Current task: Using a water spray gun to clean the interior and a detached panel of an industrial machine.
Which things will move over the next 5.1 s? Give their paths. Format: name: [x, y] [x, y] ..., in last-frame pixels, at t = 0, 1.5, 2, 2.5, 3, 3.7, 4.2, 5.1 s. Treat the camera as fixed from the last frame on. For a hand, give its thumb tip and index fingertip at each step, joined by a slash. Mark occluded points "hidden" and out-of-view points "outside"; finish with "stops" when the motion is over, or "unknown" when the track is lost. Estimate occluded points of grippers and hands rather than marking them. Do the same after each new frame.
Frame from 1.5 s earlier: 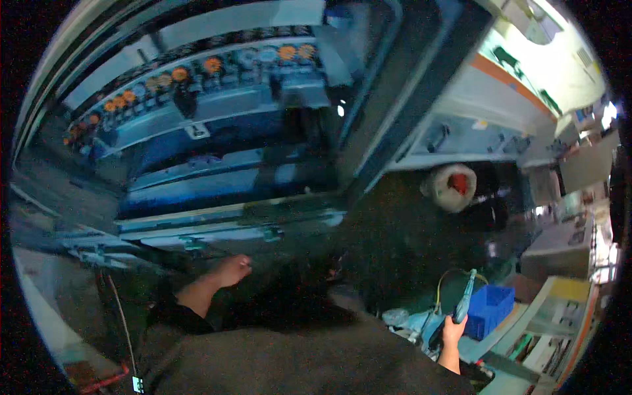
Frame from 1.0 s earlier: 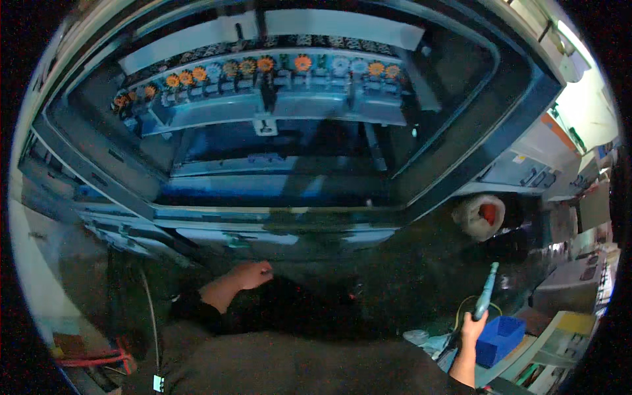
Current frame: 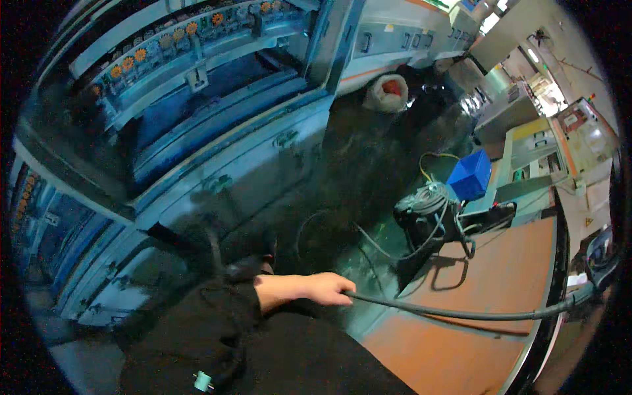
teal water spray gun: [602, 257] [115, 326] [151, 306] [255, 254] [332, 164] [101, 159] [78, 196] [103, 168]
grey spray gun hose: [464, 315] outside [169, 393] [201, 385] [262, 367] outside [178, 389] [214, 333]
left hand: [350, 305]/[348, 297] [123, 373]/[125, 372] [132, 368]/[133, 368] [148, 367]/[145, 359] [168, 361]/[169, 355] [161, 371]/[166, 361] [165, 368]/[168, 359] [138, 339]/[140, 337]

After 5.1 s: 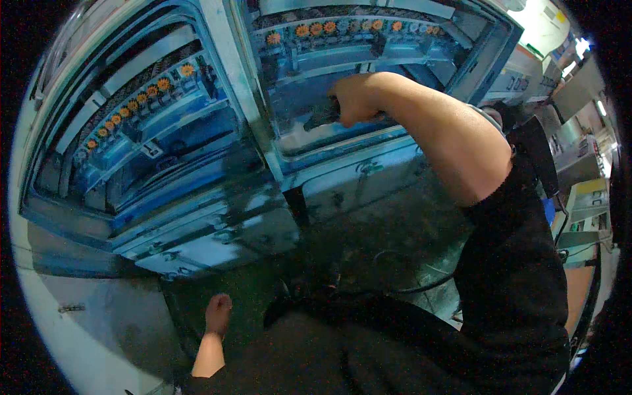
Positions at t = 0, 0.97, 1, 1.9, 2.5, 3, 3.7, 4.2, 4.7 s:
teal water spray gun: [328, 111] [304, 132] [303, 133] [302, 137] [371, 129] [355, 115] [319, 121] [330, 116] [391, 104]
grey spray gun hose: [420, 288] [343, 309] [341, 310] [346, 302] [371, 295] [360, 302] [281, 293] [285, 266] [337, 228]
left hand: [226, 298]/[227, 296] [194, 292]/[194, 292] [194, 294]/[195, 294] [194, 282]/[194, 279] [209, 285]/[209, 282] [297, 281]/[313, 255] [210, 290]/[212, 278] [201, 274]/[203, 258] [233, 243]/[235, 231]
right hand: [349, 124]/[343, 116] [321, 144]/[320, 136] [317, 145]/[315, 136] [319, 146]/[317, 140] [376, 144]/[379, 133] [347, 135]/[359, 129] [297, 114]/[313, 123] [309, 111]/[324, 114] [373, 91]/[384, 97]

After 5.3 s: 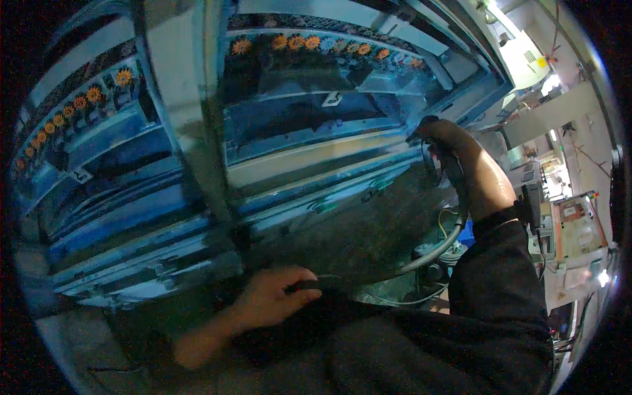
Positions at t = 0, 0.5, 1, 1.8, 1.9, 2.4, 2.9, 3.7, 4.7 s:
teal water spray gun: [432, 140] [447, 159] [421, 203] [295, 273] [271, 276] [289, 251] [412, 186] [397, 149] [410, 188]
grey spray gun hose: [420, 262] [412, 296] [284, 356] outside outside [189, 370] [322, 303] [383, 311] [319, 347]
left hand: [317, 296]/[312, 278] [313, 322]/[312, 304] [175, 362]/[175, 346] [78, 366]/[74, 341] [74, 367]/[72, 342] [90, 342]/[86, 326] [212, 318]/[210, 305] [310, 333]/[307, 316] [228, 367]/[229, 349]
right hand: [415, 134]/[420, 136] [434, 166]/[427, 153] [405, 186]/[403, 191] [293, 251]/[286, 257] [267, 254]/[262, 260] [282, 230]/[277, 227] [408, 175]/[403, 175] [385, 157]/[385, 153] [392, 184]/[399, 184]

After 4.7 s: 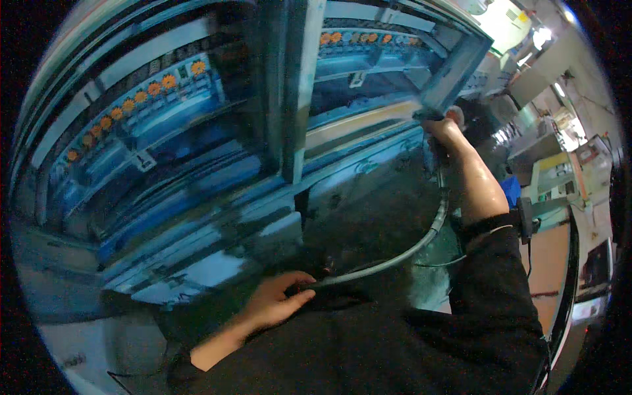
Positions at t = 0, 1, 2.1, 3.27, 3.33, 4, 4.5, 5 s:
teal water spray gun: [433, 123] [350, 182] [364, 181] [390, 172] [384, 182] [402, 232] [429, 238] [413, 233]
grey spray gun hose: [395, 261] [452, 298] [447, 293] [469, 256] [466, 263] [460, 289] [464, 274] [453, 266]
left hand: [313, 296]/[311, 279] [242, 321]/[239, 319] [241, 306]/[237, 303] [353, 273]/[342, 266] [371, 253]/[359, 245] [396, 222]/[404, 217] [427, 231]/[429, 230] [413, 212]/[414, 220]
right hand: [419, 121]/[424, 125] [372, 201]/[361, 169] [383, 194]/[373, 172] [409, 179]/[403, 161] [402, 194]/[395, 171] [417, 262]/[418, 222] [458, 282]/[458, 266] [456, 290]/[450, 282]

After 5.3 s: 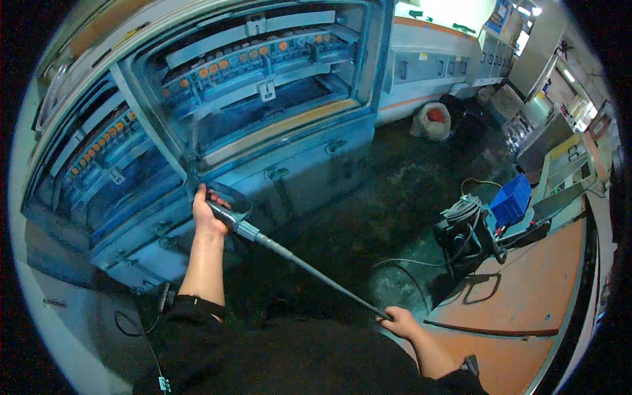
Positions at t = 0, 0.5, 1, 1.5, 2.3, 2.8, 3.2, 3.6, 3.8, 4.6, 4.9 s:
teal water spray gun: [212, 200] [242, 151] [281, 128] [291, 131] [307, 133] [333, 131] [321, 131] [319, 127] [331, 120] [311, 90] [292, 75]
grey spray gun hose: [321, 277] [315, 253] [327, 240] [338, 253] [382, 278] [382, 279] [366, 278] [361, 284] [353, 281] [314, 267] [295, 240]
left hand: [202, 182]/[209, 193] [242, 135]/[245, 143] [282, 109]/[284, 119] [290, 109]/[294, 121] [308, 109]/[310, 122] [337, 107]/[336, 121] [328, 111]/[326, 122] [329, 112]/[326, 121] [345, 113]/[339, 121] [325, 84]/[317, 96] [308, 59]/[301, 70]
right hand: [381, 320]/[383, 316] [365, 339]/[373, 339] [347, 347]/[352, 348] [353, 349]/[361, 350] [385, 372]/[387, 375] [374, 371]/[376, 374] [368, 364]/[373, 365] [368, 364]/[375, 363] [363, 364]/[369, 364] [342, 349]/[350, 337] [330, 334]/[336, 322]

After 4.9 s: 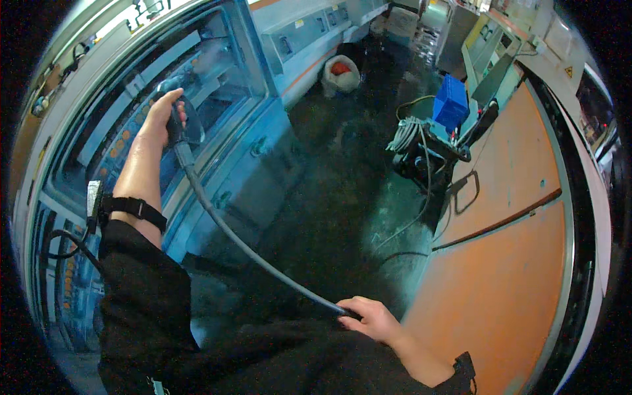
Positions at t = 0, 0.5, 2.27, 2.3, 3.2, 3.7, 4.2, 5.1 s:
teal water spray gun: [175, 111] [157, 109] [190, 154] [193, 155] [174, 136] [227, 103] [223, 87] [226, 80]
grey spray gun hose: [252, 255] [203, 226] [229, 224] [226, 227] [185, 240] [279, 240] [317, 203] [322, 219]
left hand: [182, 88]/[181, 102] [156, 89]/[156, 101] [191, 137]/[196, 147] [195, 142]/[200, 151] [184, 203]/[187, 171] [167, 341]/[167, 341] [179, 336]/[177, 334] [184, 367]/[182, 366]
right hand: [342, 319]/[340, 306] [277, 302]/[277, 286] [240, 212]/[251, 185] [227, 198]/[238, 170] [166, 157]/[181, 123] [229, 120]/[228, 92] [237, 91]/[231, 78] [236, 86]/[233, 75]

